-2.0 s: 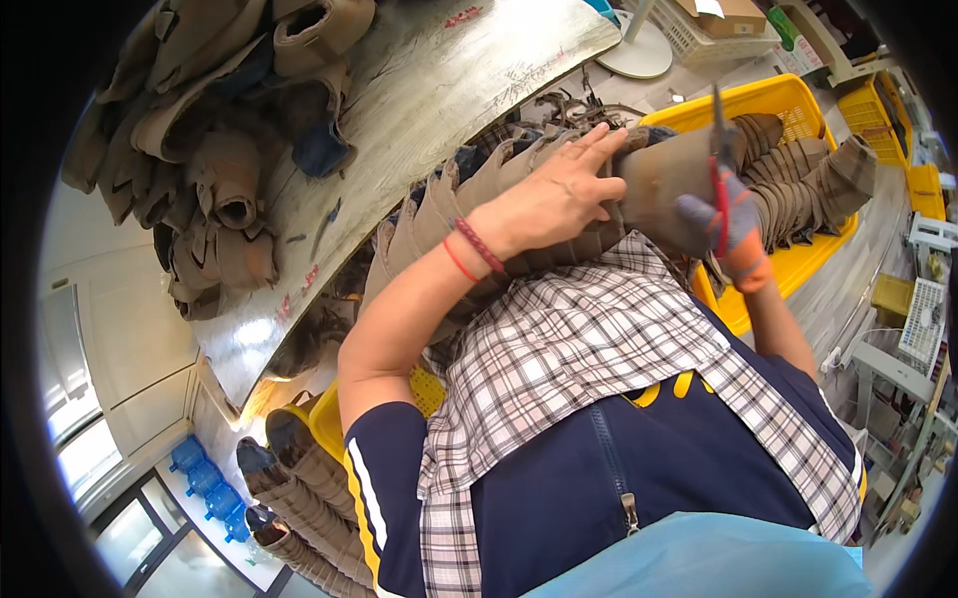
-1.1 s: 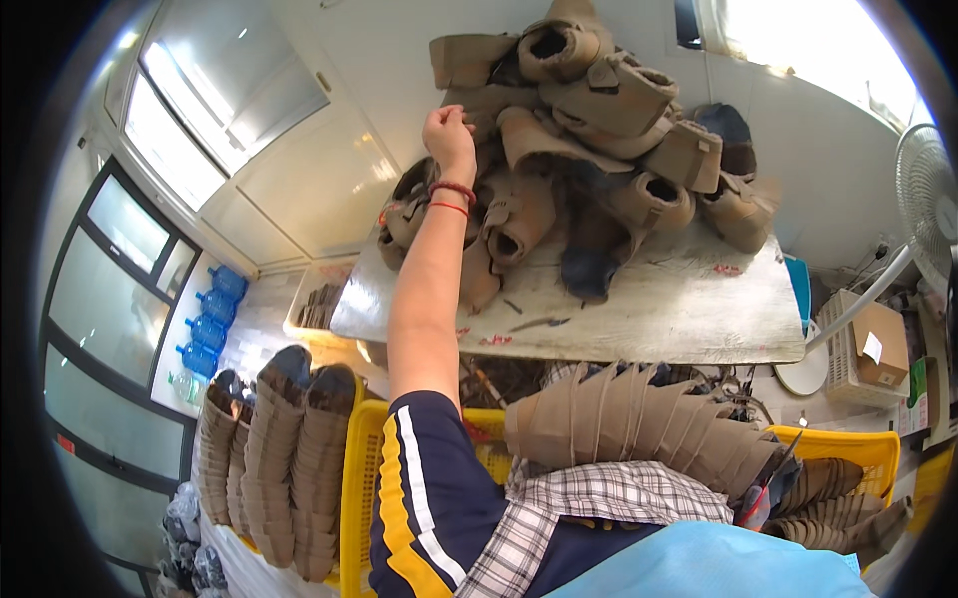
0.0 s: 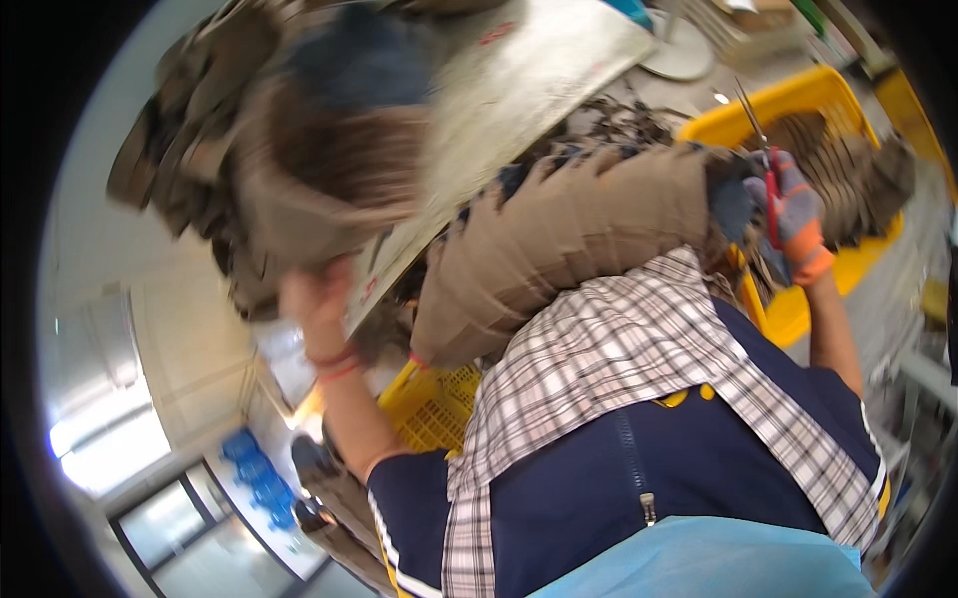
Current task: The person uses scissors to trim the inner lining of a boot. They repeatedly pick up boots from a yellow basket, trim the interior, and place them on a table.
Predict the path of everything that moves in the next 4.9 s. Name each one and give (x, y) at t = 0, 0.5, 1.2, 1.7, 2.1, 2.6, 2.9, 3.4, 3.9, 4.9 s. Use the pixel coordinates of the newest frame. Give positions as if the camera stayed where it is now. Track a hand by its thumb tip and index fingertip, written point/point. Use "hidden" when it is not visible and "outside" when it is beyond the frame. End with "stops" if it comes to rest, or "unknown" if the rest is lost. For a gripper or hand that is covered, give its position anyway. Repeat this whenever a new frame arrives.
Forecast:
red-handled scissors: (766, 157) (525, 135) (464, 179) (588, 52) (883, 161) (720, 164) (744, 193) (702, 131) outside (682, 31)
nested stack of brown boot uppers: (569, 239) (569, 239) (569, 239) (569, 239) (584, 233) (590, 230) (567, 236) (537, 240) (423, 198) (432, 165)
brown fur-lined boot upper: (337, 142) (460, 160) (452, 175) (482, 140) (798, 147) (721, 188) (743, 194) (721, 144) (667, 5) (599, 15)
left hand: (303, 241)/(319, 223) (419, 233)/(439, 222) (416, 237)/(439, 225) (423, 212)/(452, 199) (681, 147)/(705, 126) (646, 201)/(683, 187) (370, 285)/(372, 281) (446, 320)/(451, 286) (365, 409)/(334, 345) (236, 243)/(205, 223)
right hand: (746, 179)/(761, 158) (558, 124)/(534, 87) (514, 161)/(513, 145) (563, 93)/(558, 50) (821, 150)/(827, 117) (695, 216)/(688, 194) (716, 231)/(715, 207) (688, 175)/(661, 150) outside (683, 29)/(643, 41)

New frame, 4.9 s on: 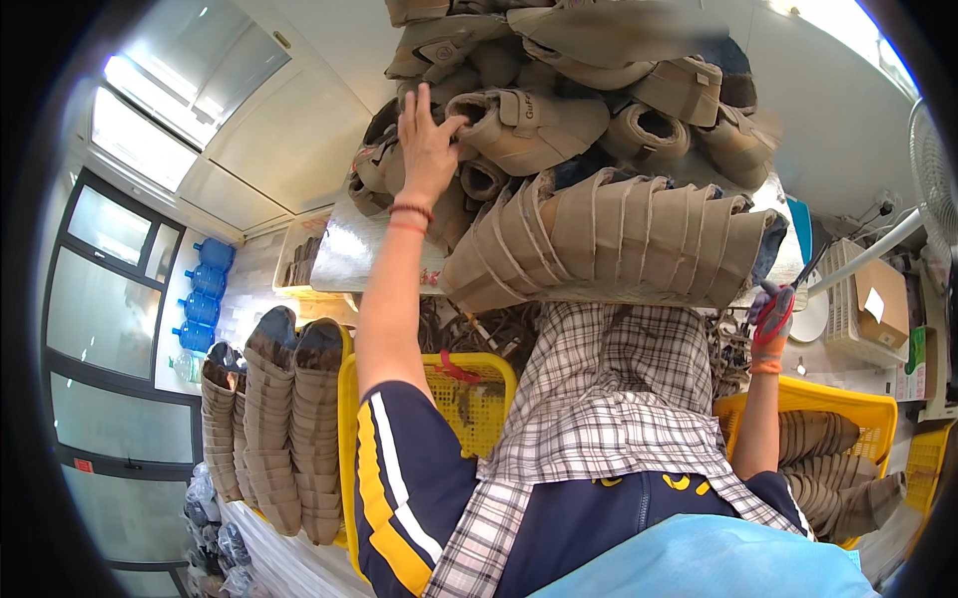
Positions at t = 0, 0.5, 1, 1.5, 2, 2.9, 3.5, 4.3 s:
red-handled scissors: (789, 292) (784, 314) (637, 301) (618, 303) (640, 292) (628, 310) (716, 331) (739, 262)
brown fur-lined boot upper: (531, 129) (467, 145) (574, 296) (585, 299) (588, 321) (602, 351) (689, 334) (743, 267)
left hand: (456, 140)/(466, 106) (375, 185)/(386, 172) (506, 313)/(519, 303) (519, 317)/(532, 305) (516, 321)/(533, 313) (528, 333)/(547, 326) (651, 327)/(660, 318) (634, 203)/(629, 180)
right hand: (790, 291)/(764, 282) (773, 327)/(762, 306) (657, 308)/(661, 286) (637, 314)/(643, 286) (657, 294)/(665, 280) (659, 310)/(648, 290) (679, 335)/(688, 315) (720, 261)/(715, 249)

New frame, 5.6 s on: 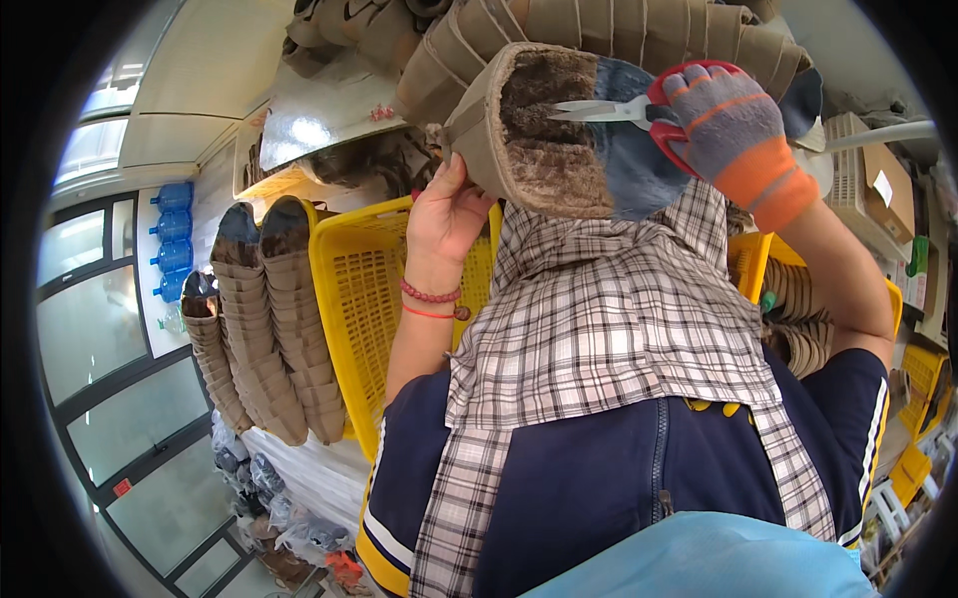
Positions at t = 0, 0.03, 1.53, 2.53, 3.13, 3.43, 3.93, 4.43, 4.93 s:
red-handled scissors: (644, 111) (640, 112) (630, 160) (611, 160) (673, 200) (673, 194) (733, 188) (834, 156) (806, 122)
nested stack of brown boot uppers: (606, 33) (606, 33) (606, 33) (606, 33) (606, 33) (606, 33) (606, 33) (632, 21) (611, 36)
brown fur-lined boot upper: (557, 132) (557, 136) (562, 166) (563, 175) (621, 172) (614, 178) (677, 185) (850, 161) (840, 136)
left hand: (452, 156)/(467, 136) (454, 158)/(468, 139) (464, 186)/(481, 163) (462, 191)/(478, 166) (533, 164)/(549, 143) (524, 170)/(541, 154) (596, 173)/(612, 156) outside outside
right hand: (670, 120)/(672, 86) (665, 118)/(666, 83) (644, 186)/(658, 147) (638, 177)/(642, 136) (689, 218)/(699, 197) (683, 220)/(699, 205) (699, 215)/(704, 190) (805, 133)/(823, 120) (789, 99)/(786, 84)

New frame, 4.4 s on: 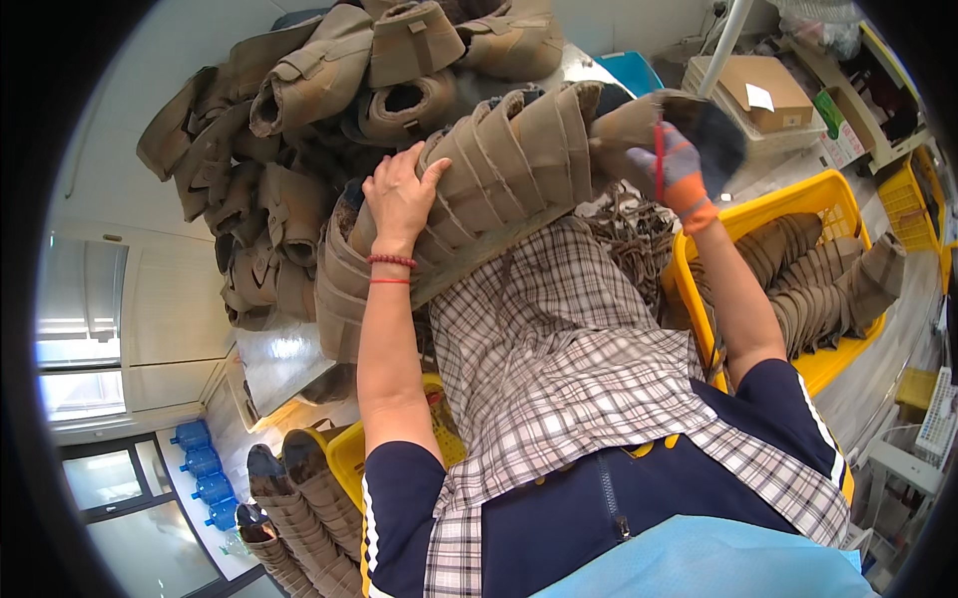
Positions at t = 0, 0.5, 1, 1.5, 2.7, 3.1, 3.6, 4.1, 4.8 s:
red-handled scissors: (659, 149) (625, 144) (691, 176) (657, 216) (502, 332) (534, 281) (560, 306) (526, 309) (518, 314)
nested stack of brown boot uppers: (457, 187) (444, 218) (423, 296) stops
brown fur-lined boot upper: (666, 142) (650, 130) (653, 142) stops
brown fur-lined boot upper: (314, 75) (314, 75) (295, 68) (371, 232) (485, 340) (490, 347) (510, 356) stops
left hand: (444, 164)/(418, 145) (420, 169)/(398, 155) (232, 127)/(219, 130) (286, 352)/(295, 321) (408, 394)/(423, 371) (415, 397)/(431, 376) (429, 379)/(442, 362) (429, 369)/(443, 354) (430, 370)/(445, 355)
right hand: (625, 156)/(632, 130) (600, 140)/(593, 128) (682, 174)/(666, 163) (643, 231)/(639, 189) (536, 325)/(511, 296) (540, 319)/(549, 272) (573, 315)/(569, 288) (544, 293)/(532, 280) (540, 298)/(528, 286)

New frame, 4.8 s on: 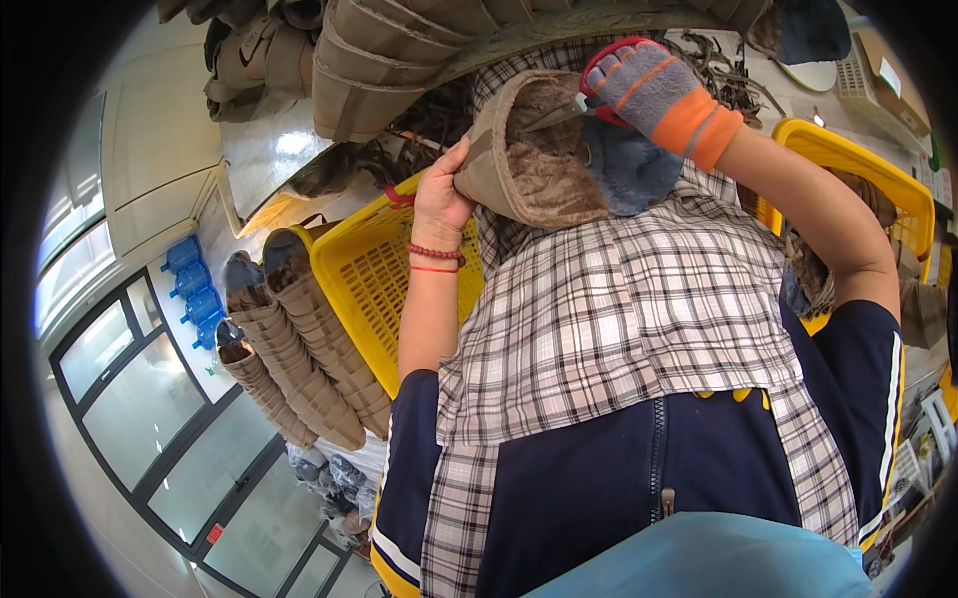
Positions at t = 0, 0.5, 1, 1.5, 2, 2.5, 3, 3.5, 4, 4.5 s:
red-handled scissors: (587, 102) (685, 94) (817, 38) outside hidden hidden hidden hidden hidden hidden
nested stack of brown boot uppers: (494, 21) (494, 21) outside outside outside outside outside outside (564, 11) outside
brown fur-lined boot upper: (563, 148) (697, 104) hidden hidden hidden hidden hidden hidden hidden hidden
left hand: (458, 142)/(480, 127) (559, 76)/(577, 50) outside outside (235, 189)/(236, 172) (328, 310)/(330, 301) (312, 189)/(327, 169) (321, 100)/(340, 66) (317, 143)/(345, 89) (328, 135)/(354, 107)
right hand: (620, 93)/(612, 74) (656, 137)/(665, 87) (780, 18)/(800, 5) outside unknown

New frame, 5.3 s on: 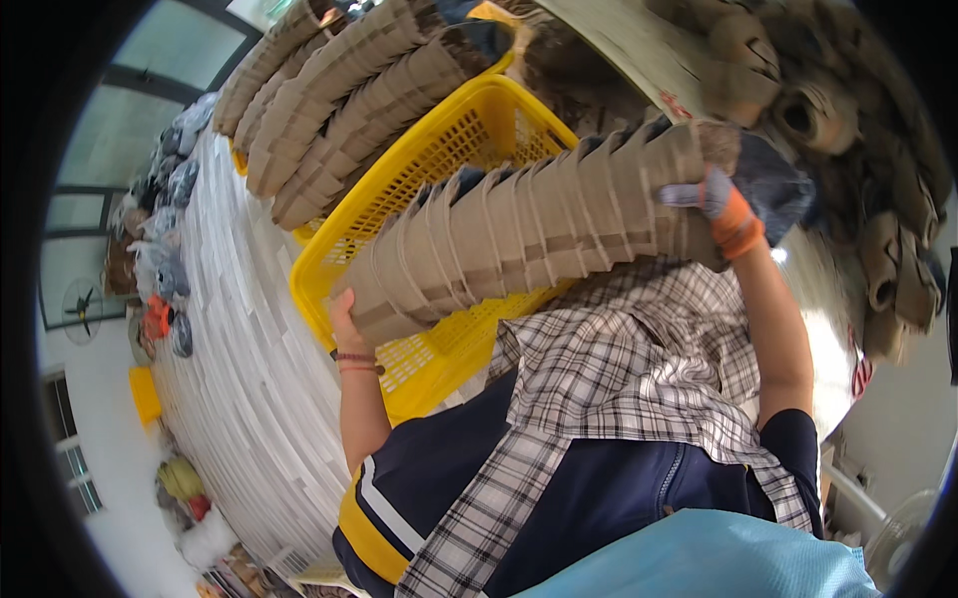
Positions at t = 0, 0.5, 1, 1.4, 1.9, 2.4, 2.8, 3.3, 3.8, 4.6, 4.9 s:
red-handled scissors: (861, 374) (861, 374) (861, 374) (861, 374) (861, 374) (861, 374) (857, 392) (843, 398) (838, 386) (765, 342) (756, 338)
nested stack of brown boot uppers: (546, 224) (450, 214) (465, 218) (479, 219) (667, 240) stops
brown fur-lined boot upper: (756, 182) (557, 128) hidden hidden hidden hidden hidden hidden hidden hidden hidden
brown fur-lined boot upper: hidden hidden hidden hidden hidden hidden hidden hidden (812, 372) (814, 360) (807, 354)
left hand: (344, 290)/(359, 271) (326, 368)/(337, 347) (423, 253)/(406, 253) (530, 234)/(536, 214) (559, 119)/(559, 113) (815, 60)/(819, 53) unknown
right hand: (666, 190)/(661, 173) (492, 173)/(496, 165) (690, 235)/(693, 215) (782, 309)/(788, 297) (852, 410)/(862, 407) (866, 408)/(878, 392) (853, 420)/(862, 411) (840, 418)/(852, 409) (831, 419)/(847, 401) (771, 367)/(791, 351) (768, 364)/(781, 346)

